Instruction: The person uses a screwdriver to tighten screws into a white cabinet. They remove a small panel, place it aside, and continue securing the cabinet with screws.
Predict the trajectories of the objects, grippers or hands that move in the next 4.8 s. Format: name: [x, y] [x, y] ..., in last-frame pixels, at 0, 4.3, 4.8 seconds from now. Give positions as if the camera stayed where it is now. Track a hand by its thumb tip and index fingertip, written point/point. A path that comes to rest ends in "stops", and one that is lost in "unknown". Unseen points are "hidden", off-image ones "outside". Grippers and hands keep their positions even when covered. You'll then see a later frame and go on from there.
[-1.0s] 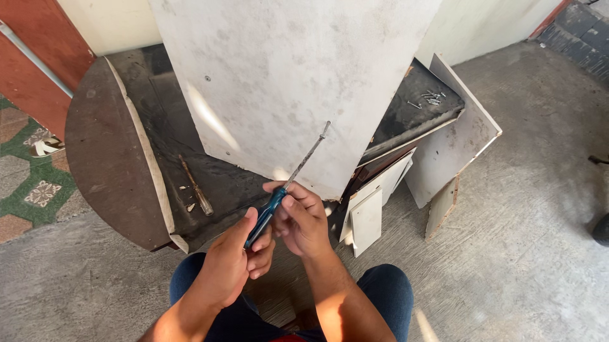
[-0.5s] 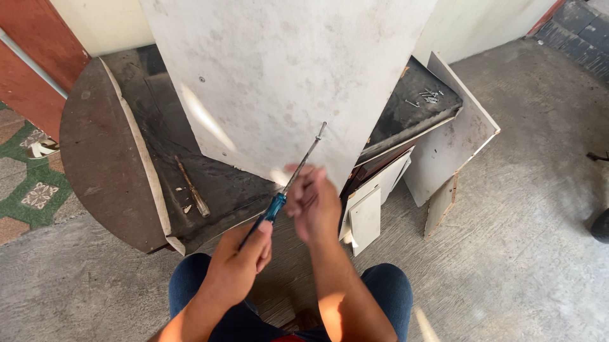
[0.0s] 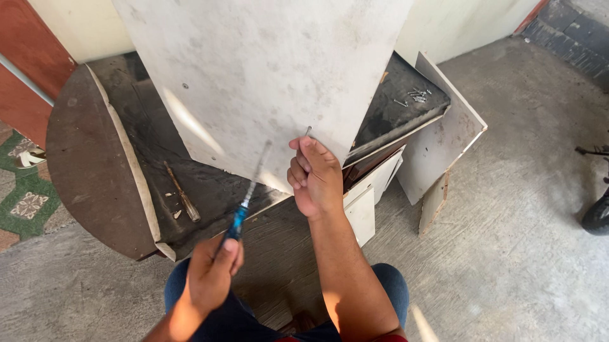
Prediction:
blue-handled screwdriver: [244, 207] [254, 76] [229, 155]
small metal screw: [308, 131] [304, 129] [295, 132]
left hand: [229, 241]/[233, 266] [257, 124]/[232, 113] [236, 176]/[232, 177]
right hand: [308, 137]/[295, 147] [310, 132]/[290, 139] [290, 138]/[290, 155]

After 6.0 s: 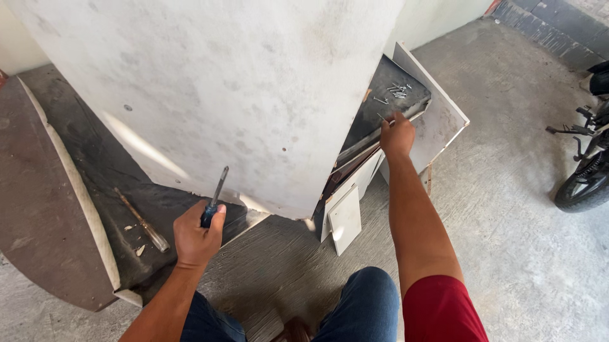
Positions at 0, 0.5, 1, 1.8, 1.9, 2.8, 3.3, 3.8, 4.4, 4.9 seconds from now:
blue-handled screwdriver: [212, 204] [216, 206] [215, 200] [239, 268] [234, 269] [145, 243] [122, 222] [95, 225] [74, 230] [58, 233]
rusty screwdriver with clear handle: [144, 223] [144, 223] [144, 223] [144, 223] [144, 223] [144, 223] [139, 219] [153, 216] [113, 189] [83, 212]
left hand: [222, 207]/[212, 223] [225, 209]/[212, 224] [221, 207]/[213, 209] [234, 295]/[230, 273] [229, 295]/[225, 272] [127, 267]/[123, 270] [94, 244]/[108, 250] [71, 258]/[89, 255] [55, 267]/[82, 261] [42, 272]/[77, 261]
right hand: [384, 123]/[388, 122] [387, 127]/[389, 122] [325, 223]/[320, 219] [246, 262]/[238, 260] [240, 260]/[233, 260] [154, 229]/[163, 233] [140, 247]/[162, 233] [158, 240]/[167, 236] [105, 215]/[116, 209] [66, 247]/[82, 227]

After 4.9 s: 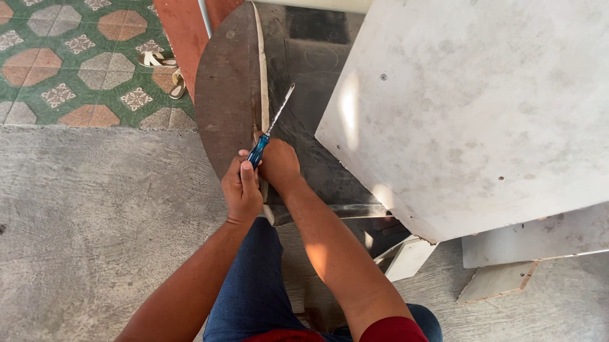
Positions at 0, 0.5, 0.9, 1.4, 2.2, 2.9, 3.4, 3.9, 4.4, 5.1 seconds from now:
blue-handled screwdriver: [265, 139] [265, 142] [301, 171] [300, 168] [307, 169] stops
left hand: [246, 161]/[259, 166] [249, 161]/[260, 167] [289, 182]/[279, 181] [291, 186]/[279, 178] [304, 177]/[291, 177] [302, 161]/[300, 179] [310, 169]/[299, 175] [312, 177]/[299, 170] stops
right hand: [247, 150]/[260, 141] [263, 160]/[275, 145] [314, 155]/[304, 160] [316, 154]/[308, 162] [480, 203]/[460, 216] [480, 201]/[462, 205] [479, 202]/[460, 207] [478, 203]/[471, 199] [474, 203]/[467, 199] [475, 202]/[463, 201]

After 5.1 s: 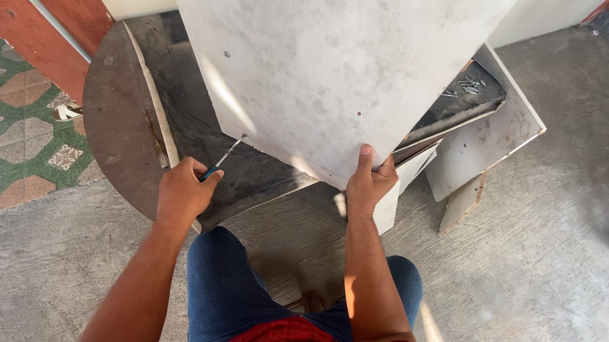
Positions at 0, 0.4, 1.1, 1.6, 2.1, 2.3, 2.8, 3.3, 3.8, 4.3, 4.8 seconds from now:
blue-handled screwdriver: [213, 169] [216, 172] [213, 175] [213, 176] [210, 181] stops
small metal screw: [245, 136] [243, 136] [241, 139] [239, 138] [233, 140] [232, 141] [234, 137] [237, 137] stops
left hand: [222, 175]/[204, 178] [214, 165]/[215, 184] [219, 177]/[208, 182] [212, 170]/[216, 187] [203, 198]/[181, 185] [194, 206]/[184, 205] [197, 203]/[184, 202] [195, 194]/[193, 205] [187, 191]/[198, 217] [189, 193]/[201, 218] [195, 193]/[199, 209]
right hand: [367, 144]/[364, 148] [366, 145]/[365, 144] [365, 150]/[362, 160] [246, 181]/[245, 176] [214, 169]/[209, 180] [212, 169]/[207, 179] [206, 174]/[209, 182] stops

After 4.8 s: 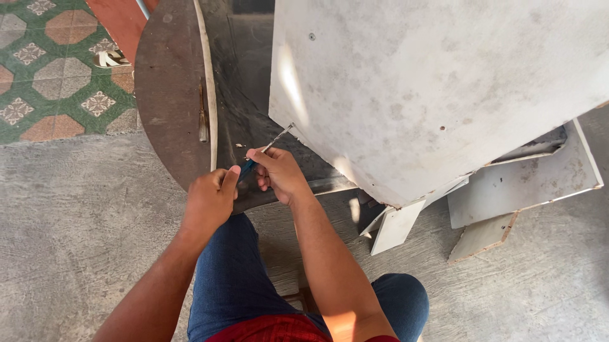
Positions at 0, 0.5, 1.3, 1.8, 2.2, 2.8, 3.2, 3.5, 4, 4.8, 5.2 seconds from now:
left hand: [239, 170]/[238, 186] [233, 163]/[229, 183] [234, 174]/[231, 185] [234, 166]/[240, 190] [239, 175]/[228, 180] [239, 173]/[231, 183] [242, 185]/[223, 187] [232, 162]/[237, 192] [239, 172]/[234, 186] [232, 172]/[240, 195] [239, 177]/[235, 193]

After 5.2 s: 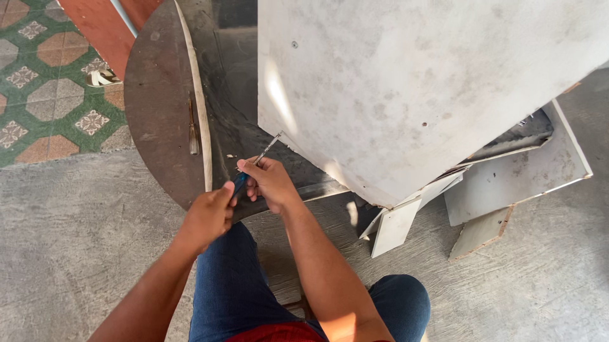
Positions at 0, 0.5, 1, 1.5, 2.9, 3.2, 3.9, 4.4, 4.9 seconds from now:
small metal screw: [280, 134] [267, 139] [277, 133] [276, 135] [276, 138] [280, 136] [279, 131] [279, 135] [275, 136]
left hand: [231, 187]/[228, 203] [224, 192]/[212, 193] [229, 192]/[210, 188] [229, 189]/[215, 194] [225, 185]/[235, 207] [242, 190]/[241, 200] [240, 198]/[233, 202] [238, 196]/[227, 194] [238, 196]/[226, 193]
right hand: [242, 162]/[245, 169] [395, 186]/[402, 190] [425, 198]/[445, 191] [287, 207]/[291, 200] [240, 167]/[241, 179] [244, 163]/[244, 178] [240, 169]/[239, 178] stops

